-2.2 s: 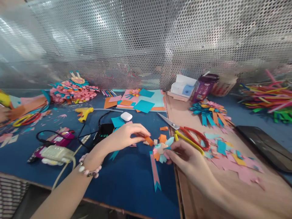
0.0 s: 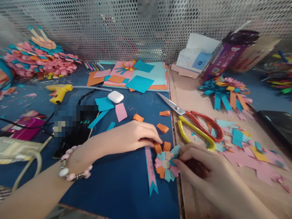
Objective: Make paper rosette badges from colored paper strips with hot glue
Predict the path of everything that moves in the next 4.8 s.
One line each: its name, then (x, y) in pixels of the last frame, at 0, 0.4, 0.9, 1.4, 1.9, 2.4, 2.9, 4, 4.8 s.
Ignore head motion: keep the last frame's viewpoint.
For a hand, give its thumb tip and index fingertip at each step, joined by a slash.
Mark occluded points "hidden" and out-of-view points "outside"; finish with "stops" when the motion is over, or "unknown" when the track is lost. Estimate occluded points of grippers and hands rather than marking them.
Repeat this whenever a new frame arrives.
multicolored paper rosette: (167, 164) (167, 164) (166, 162) (164, 161) (168, 164) hidden hidden (194, 190) (197, 187)
orange paper petal: (158, 148) (158, 147) (158, 147) (157, 146) (158, 144) (164, 143) (160, 144) (157, 144) (155, 146)
left hand: (155, 144)/(162, 146) (155, 144)/(162, 146) (152, 144)/(163, 142) (152, 143)/(162, 142) (153, 143)/(161, 138) (166, 149)/(167, 121) (166, 148)/(168, 136) (163, 147)/(168, 130) (165, 148)/(171, 132)
right hand: (176, 158)/(182, 169) (175, 160)/(181, 167) (180, 176)/(168, 164) (175, 169)/(165, 161) (176, 174)/(169, 169) (203, 137)/(200, 153) (199, 145)/(186, 153) (188, 150)/(183, 154) (187, 148)/(180, 154)

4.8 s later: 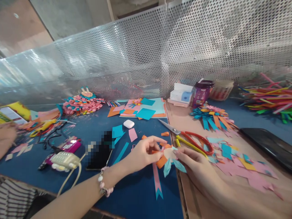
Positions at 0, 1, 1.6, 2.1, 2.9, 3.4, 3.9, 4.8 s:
multicolored paper rosette: (169, 155) (170, 154) (171, 153) (174, 151) (170, 165) (170, 165) (169, 160) (169, 163)
orange paper petal: (157, 153) (157, 152) (158, 150) (160, 147) (159, 160) stops
left hand: (163, 154)/(167, 144) (162, 155)/(167, 143) (161, 149)/(166, 138) (154, 142)/(156, 143) (161, 148)/(160, 149) (168, 160)/(164, 160) (161, 151)/(160, 154) (155, 163)/(160, 156)
right hand: (174, 150)/(174, 158) (174, 150)/(174, 159) (177, 150)/(175, 157) (180, 148)/(177, 155) (179, 150)/(185, 165) (174, 166)/(167, 166) (178, 162)/(176, 167) (175, 158)/(171, 159)

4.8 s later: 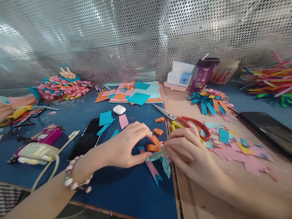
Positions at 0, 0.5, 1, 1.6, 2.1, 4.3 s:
multicolored paper rosette: (163, 152) (165, 150) (165, 151) (164, 151) (169, 150) (151, 128)
left hand: (147, 152)/(153, 144) (150, 151)/(157, 140) (151, 154)/(154, 131) (158, 161)/(161, 127) (162, 156)/(162, 122) unknown
right hand: (171, 146)/(166, 147) (178, 145)/(172, 144) (179, 139)/(173, 139) (165, 150)/(164, 143) (170, 154)/(170, 139) (160, 125)/(159, 118)

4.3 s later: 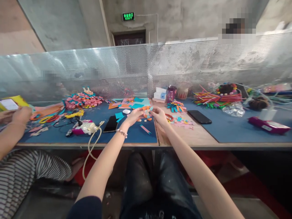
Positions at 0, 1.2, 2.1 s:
multicolored paper rosette: (146, 113) (148, 120) (151, 121)
right hand: (150, 110)/(149, 109) (151, 119)/(151, 115) (179, 145)/(169, 135)

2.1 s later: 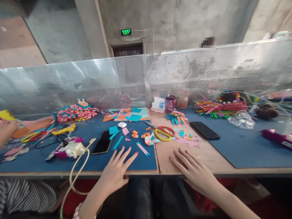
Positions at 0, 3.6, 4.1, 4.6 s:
yellow hot glue gun: (65, 130) (122, 100) (151, 114) (176, 130)
left hand: (126, 175)/(137, 154) (118, 99)/(119, 99) (172, 119)/(168, 121) (164, 134)/(167, 141)

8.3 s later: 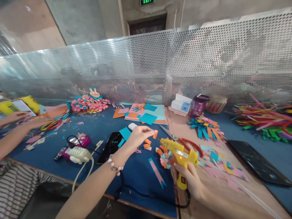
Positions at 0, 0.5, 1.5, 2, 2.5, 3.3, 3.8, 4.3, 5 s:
orange paper petal: (155, 134) (156, 135) (157, 135) (156, 134) (156, 135) (97, 105) (114, 106) (125, 108) (170, 147)
yellow hot glue gun: (181, 155) (183, 157) (183, 158) (183, 158) (182, 157) (151, 34) (118, 88) (96, 123) (96, 123)
left hand: (156, 131)/(156, 134) (158, 132)/(156, 136) (158, 133)/(158, 136) (157, 132)/(157, 134) (157, 132)/(157, 134) (92, 105)/(94, 107) (113, 106)/(113, 107) (123, 107)/(125, 107) (168, 146)/(169, 145)
right hand: (175, 161)/(179, 180) (174, 165)/(178, 180) (173, 163)/(175, 175) (171, 166)/(177, 180) (172, 160)/(176, 177) (147, 27)/(138, 38) unknown

